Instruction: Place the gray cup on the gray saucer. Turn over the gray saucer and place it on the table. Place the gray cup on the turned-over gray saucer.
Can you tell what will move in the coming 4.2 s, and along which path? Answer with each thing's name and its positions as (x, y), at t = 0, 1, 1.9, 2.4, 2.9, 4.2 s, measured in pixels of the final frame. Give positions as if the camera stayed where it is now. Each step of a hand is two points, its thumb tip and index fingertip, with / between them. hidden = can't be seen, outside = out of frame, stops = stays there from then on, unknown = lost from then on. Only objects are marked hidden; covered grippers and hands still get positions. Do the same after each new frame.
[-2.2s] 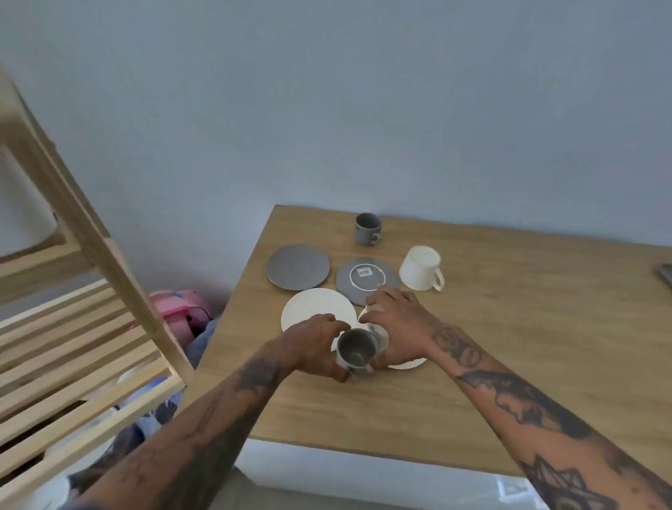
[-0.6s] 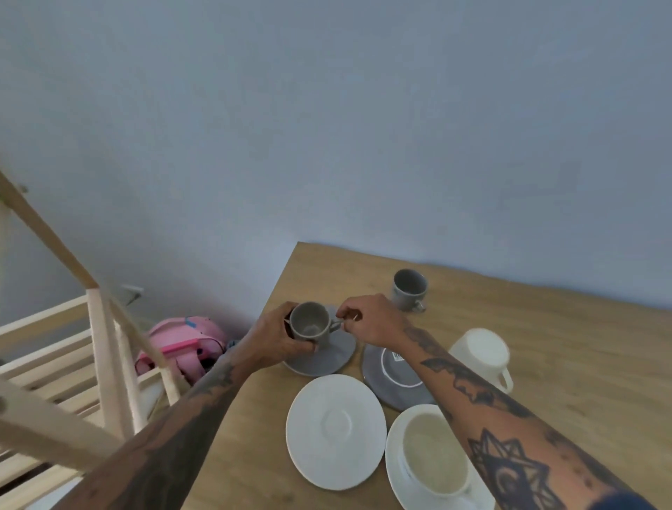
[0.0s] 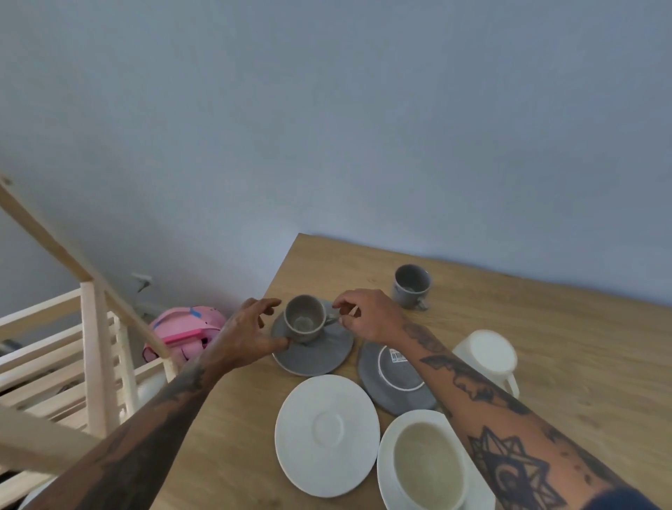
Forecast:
gray cup: (411, 286) (411, 286) (411, 286) (411, 286) (411, 286) (418, 354)
gray saucer: (397, 373) (406, 370) (416, 361) (416, 372) (416, 369) (411, 375)
left hand: (291, 342)/(280, 300) (390, 365)/(364, 349) (368, 347)/(372, 349) (367, 362)/(373, 373) (366, 360)/(370, 357) (362, 372)/(363, 357)
right hand: (342, 317)/(336, 306) (440, 356)/(443, 363) (459, 380)/(456, 373) (457, 398)/(442, 389) (424, 299)/(427, 297) (444, 383)/(449, 369)

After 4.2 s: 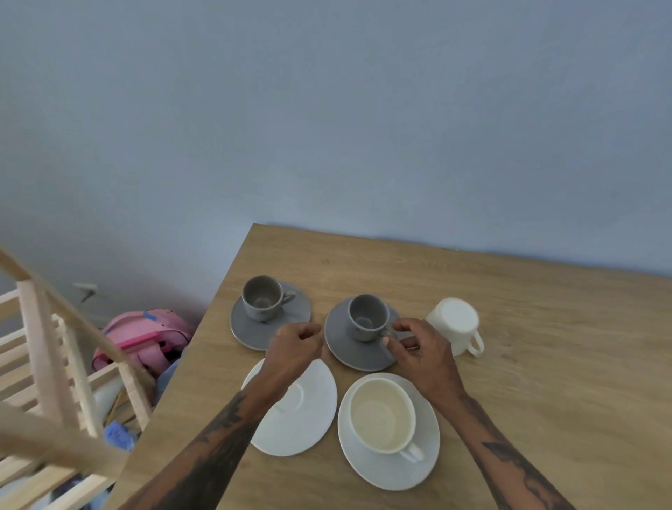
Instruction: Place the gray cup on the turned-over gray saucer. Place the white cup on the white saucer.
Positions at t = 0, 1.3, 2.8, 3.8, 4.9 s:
wide white cup: (382, 417) (285, 383) (281, 388) stops
white cup with logo: (454, 325) (454, 325) (464, 321) (400, 405) (396, 410)
left hand: (318, 338)/(318, 327) (271, 421)/(264, 368) (468, 303)/(449, 306) (365, 436)/(374, 377) (365, 416)/(344, 421)
right hand: (389, 337)/(393, 326) (306, 407)/(304, 373) (494, 343)/(491, 337) (443, 426)/(440, 406) (431, 405)/(425, 393)

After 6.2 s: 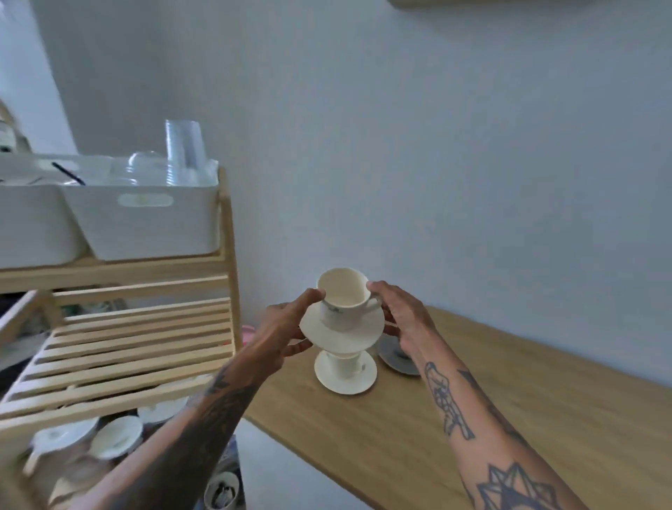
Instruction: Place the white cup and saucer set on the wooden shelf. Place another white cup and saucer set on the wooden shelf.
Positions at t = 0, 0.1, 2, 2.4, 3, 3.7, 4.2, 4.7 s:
wide white cup: (344, 363) (344, 363) (344, 363) (344, 363) (344, 363) (327, 338) (169, 345) (43, 370)
white cup with logo: (343, 298) (300, 302) (80, 321) stops
white saucer: (345, 374) (345, 374) (345, 374) (345, 374) (345, 374) (330, 366) (188, 370) (71, 394)
white saucer: (342, 324) (300, 329) (86, 333) stops
left hand: (322, 295)/(318, 312) (277, 302)/(275, 320) unknown
right hand: (367, 286)/(366, 295) (322, 291)/(322, 298) unknown

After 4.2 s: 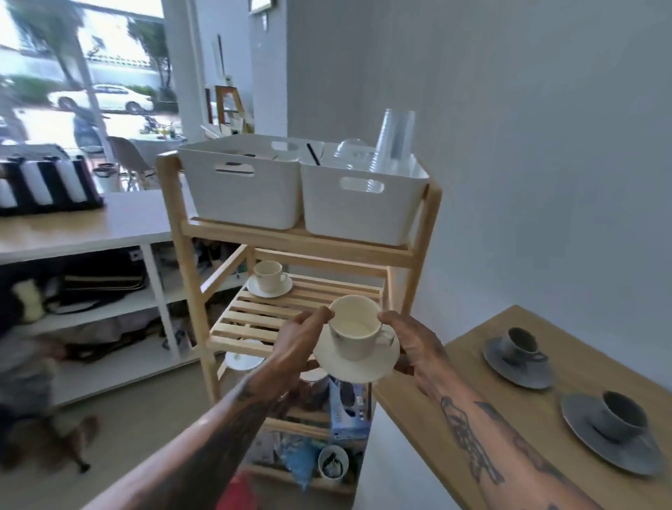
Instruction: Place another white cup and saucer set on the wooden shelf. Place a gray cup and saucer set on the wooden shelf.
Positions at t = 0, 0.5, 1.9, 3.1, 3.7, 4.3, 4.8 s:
gray cup: (519, 346) (519, 346) (519, 346) (518, 347) (535, 362) (396, 336) (330, 317)
gray saucer: (518, 364) (518, 364) (518, 364) (513, 366) (527, 385) (394, 361) (329, 333)
wide white cup: (355, 326) (249, 307) stops
white saucer: (357, 352) (257, 331) (256, 318) stops
left hand: (332, 312)/(330, 315) (229, 298)/(230, 307) (370, 290)/(373, 310) (513, 322)/(507, 332) (522, 332)/(507, 340) (382, 310)/(368, 321) (319, 299)/(313, 310)
right hand: (378, 313)/(381, 317) (262, 296)/(264, 298) (366, 307)/(362, 319) (540, 346)/(537, 352) (566, 355)/(564, 366) (421, 322)/(418, 331) (344, 306)/(345, 316)

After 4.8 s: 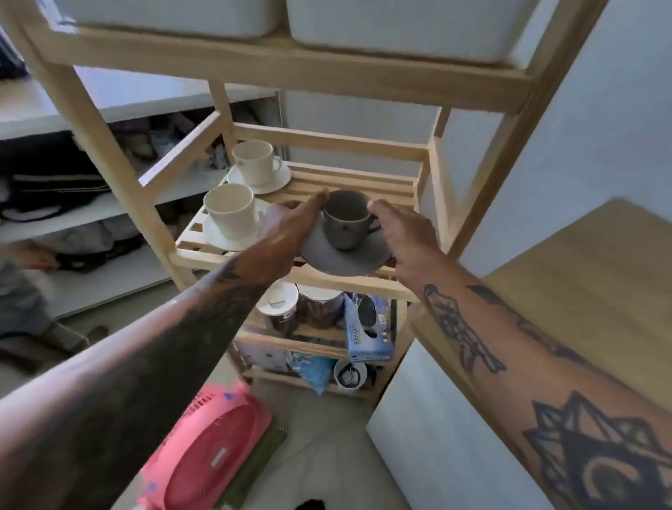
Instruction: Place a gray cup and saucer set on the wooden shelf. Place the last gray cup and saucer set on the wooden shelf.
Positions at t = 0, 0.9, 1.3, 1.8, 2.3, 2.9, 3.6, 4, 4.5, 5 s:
gray cup: (346, 219) (368, 176) stops
gray cup: outside outside outside outside outside outside (665, 296) (374, 254) (356, 217) (360, 218)
gray saucer: (345, 245) (365, 194) stops
gray saucer: outside outside outside outside outside outside (653, 355) (373, 291) (355, 243) (359, 242)
left hand: (328, 190)/(319, 209) (356, 155)/(345, 174) (330, 156)/(330, 176) (567, 208)/(558, 230) outside outside outside/(599, 253) (348, 210)/(344, 234) (339, 191)/(341, 207) (347, 192)/(347, 204)
right hand: (371, 201)/(373, 218) (390, 163)/(392, 178) (385, 162)/(386, 173) outside/(653, 263) outside outside outside (404, 226)/(407, 234) (372, 201)/(374, 207) (378, 202)/(380, 210)

